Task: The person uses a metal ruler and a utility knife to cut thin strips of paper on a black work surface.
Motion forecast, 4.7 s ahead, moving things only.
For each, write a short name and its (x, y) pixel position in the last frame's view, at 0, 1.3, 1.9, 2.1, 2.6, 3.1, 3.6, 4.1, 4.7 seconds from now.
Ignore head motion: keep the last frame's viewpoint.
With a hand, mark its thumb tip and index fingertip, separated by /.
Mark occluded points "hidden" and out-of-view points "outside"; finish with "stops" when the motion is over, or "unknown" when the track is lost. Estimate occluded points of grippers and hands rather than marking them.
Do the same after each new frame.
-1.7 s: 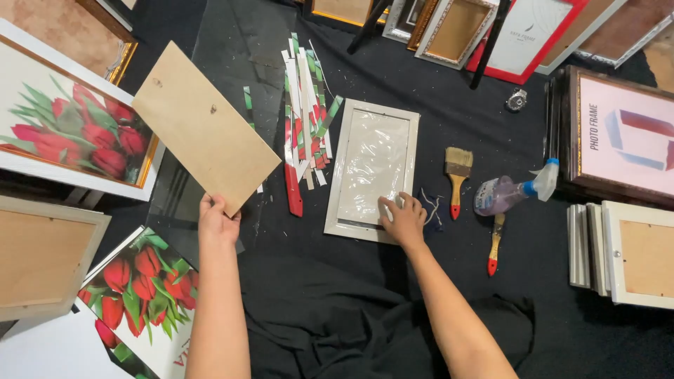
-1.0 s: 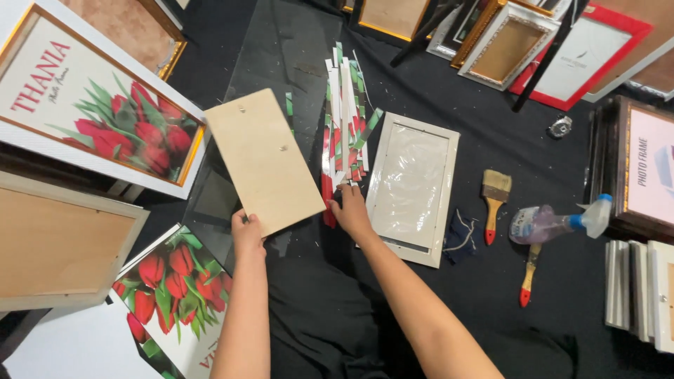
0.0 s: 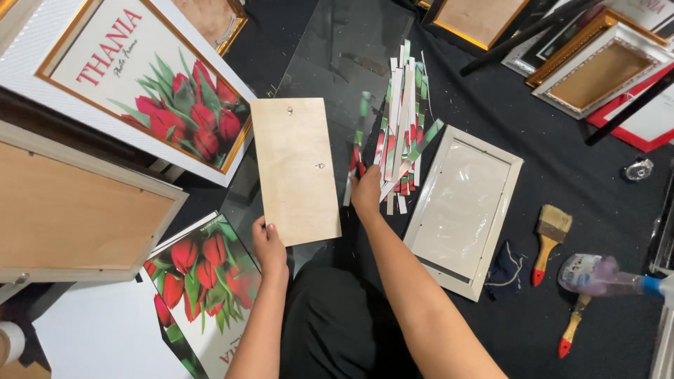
light wooden backing board: (296, 171) (313, 172) stops
red utility knife: (361, 168) (196, 272) (187, 259) (129, 263) (136, 259) (147, 308) (138, 300) stops
long metal ruler: hidden (47, 305) (57, 297) (51, 304) (47, 308) (31, 311) outside (52, 297) (17, 355)
large beige picture frame with wooden back: (72, 216) (72, 216) (72, 216) (55, 192) (56, 197) (47, 199) (73, 190) (79, 185) (71, 183)
left hand: (268, 226)/(267, 218) (92, 275)/(81, 267) (105, 260)/(80, 251) (106, 260)/(87, 257) (86, 273)/(86, 270) (84, 271)/(79, 261) (46, 289)/(59, 290) (44, 312)/(45, 289) outside
right hand: (354, 177)/(365, 173) (197, 280)/(188, 267) (194, 267)/(173, 252) (141, 260)/(87, 251) (144, 263)/(103, 235) (159, 294)/(109, 299) (149, 289)/(124, 283) (155, 286)/(128, 277) (158, 283)/(116, 276)

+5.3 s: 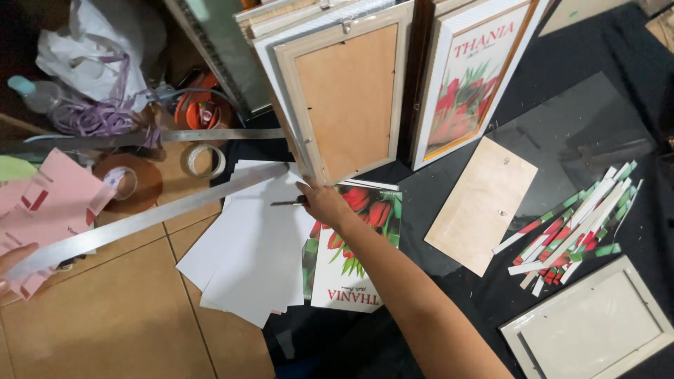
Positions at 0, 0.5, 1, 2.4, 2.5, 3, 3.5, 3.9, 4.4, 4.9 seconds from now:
red utility knife: (301, 200) (274, 241) (403, 209) (422, 221) (424, 224) (510, 216) (558, 276) (543, 290) (515, 294) (497, 290)
long metal ruler: (202, 199) (183, 222) (304, 85) (337, 83) (339, 84) (520, 99) (614, 237) (576, 236) (474, 213) (487, 200)
large beige picture frame with wooden back: (345, 102) (346, 104) (346, 104) (341, 101) (340, 102) (331, 88) stops
right hand: (305, 201)/(297, 182) (271, 241)/(261, 219) (398, 215)/(397, 184) (417, 218)/(419, 201) (419, 220)/(421, 203) (483, 199)/(509, 185) (548, 252)/(544, 233) (527, 272)/(525, 264) (494, 295)/(506, 291) (486, 285)/(493, 287)

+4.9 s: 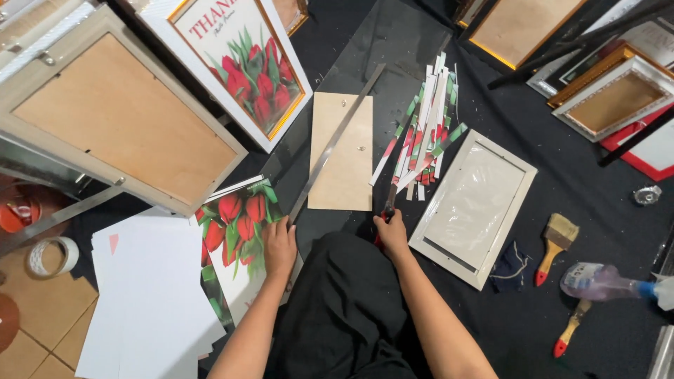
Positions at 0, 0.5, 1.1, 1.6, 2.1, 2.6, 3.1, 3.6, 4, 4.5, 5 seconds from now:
light wooden backing board: (341, 151) (341, 151) (341, 151) (341, 151) (341, 151) (346, 144) (480, 188) (482, 201) stops
red utility knife: (386, 215) (388, 218) (396, 192) (412, 183) (393, 203) (390, 218) stops
long metal ruler: (331, 145) (347, 154) (340, 131) (340, 131) (336, 120) (338, 113) (344, 125) (350, 133) stops
thin green, red and white paper strip: (392, 143) (392, 143) (392, 143) (401, 135) stops
left hand: (294, 227)/(288, 217) (296, 227)/(296, 224) (305, 209)/(303, 210) (311, 212)/(308, 207) (314, 198)/(302, 186) (313, 203)/(301, 194) (323, 205)/(310, 195) (414, 196)/(404, 181) (434, 239)/(431, 216) (433, 245)/(435, 218) (431, 245)/(433, 219)
right hand: (375, 216)/(385, 214) (378, 218)/(386, 216) (384, 190)/(391, 194) (405, 183)/(417, 182) (388, 207)/(407, 193) (362, 187)/(366, 190) (487, 241)/(484, 239) (485, 248)/(482, 248) (481, 251)/(479, 250) (485, 265)/(487, 262) (486, 265)/(489, 255)

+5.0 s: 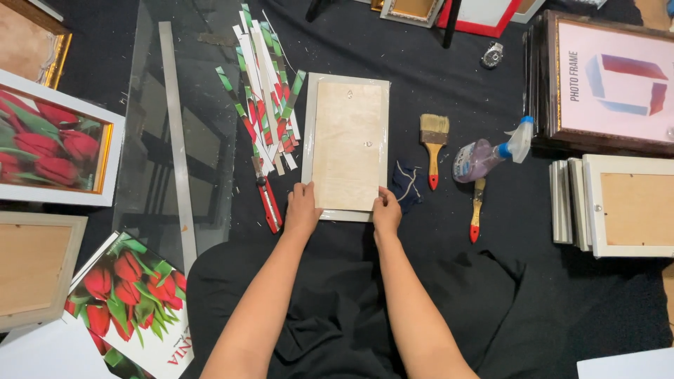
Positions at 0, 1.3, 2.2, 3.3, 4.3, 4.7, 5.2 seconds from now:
light wooden backing board: (348, 146) (348, 139) (217, 144) (179, 148) (174, 149) (166, 149) (171, 143)
long metal ruler: (178, 142) (176, 141) (176, 140) (105, 119) (195, 112) (187, 113) (183, 114)
left hand: (320, 210)/(310, 185) (190, 191)/(178, 187) (193, 228)/(173, 233) (133, 228)/(128, 223) (203, 191)/(191, 164) (200, 186)/(188, 161) (207, 161)/(190, 122)
right hand: (378, 201)/(378, 190) (389, 189)/(389, 175) (261, 183)/(272, 172) (235, 183)/(246, 169) (226, 199)/(239, 180) (220, 210)/(224, 181) (224, 213)/(227, 181)

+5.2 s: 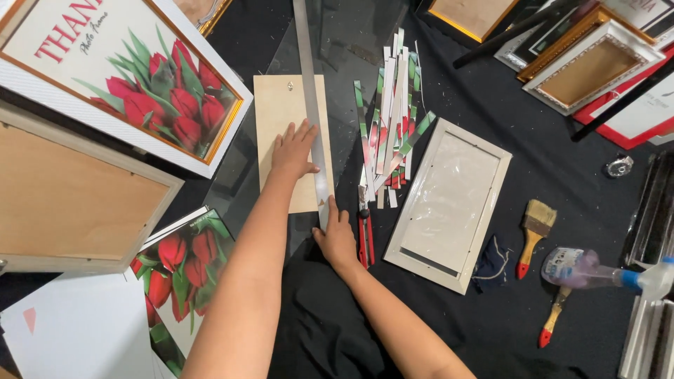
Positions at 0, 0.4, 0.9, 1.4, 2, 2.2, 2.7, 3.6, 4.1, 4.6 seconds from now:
long metal ruler: (313, 116) (317, 118) (333, 119) (328, 119) stops
left hand: (317, 170)/(317, 127) (314, 148)/(308, 114) (324, 151)/(318, 115) (327, 148)/(323, 111) (325, 153)/(323, 118) (324, 159)/(324, 118) (324, 160)/(324, 118) (324, 167)/(324, 117) stops
right hand: (318, 229)/(332, 198) (332, 222)/(337, 196) (330, 217)/(341, 194) (327, 215)/(338, 192) (319, 225)/(337, 197) stops

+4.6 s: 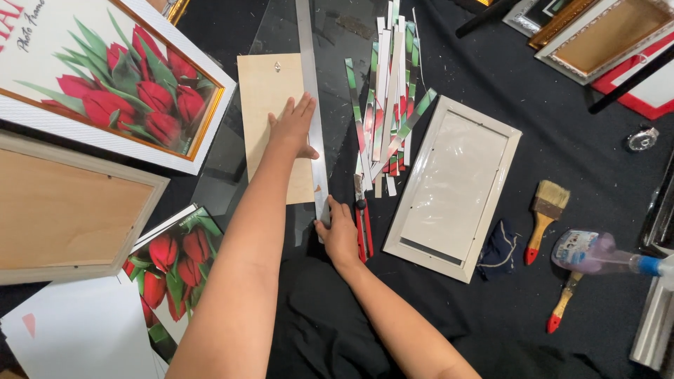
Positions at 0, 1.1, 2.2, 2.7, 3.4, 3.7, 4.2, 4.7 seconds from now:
red utility knife: (363, 224) (363, 224) (359, 193) (359, 160) (334, 89) (315, 79) (313, 80) (316, 86)
left hand: (316, 157)/(313, 102) (316, 156)/(314, 102) (315, 157)/(313, 102) (314, 158)/(313, 103) (313, 161)/(314, 105) (314, 161)/(314, 107) (316, 159)/(316, 106) (317, 163)/(307, 117)
right hand: (317, 222)/(330, 199) (317, 222)/(330, 199) (340, 210)/(361, 193) (364, 145)/(349, 155) (323, 87)/(333, 74) (313, 80)/(322, 66) (308, 90)/(320, 68) (315, 92)/(322, 76)

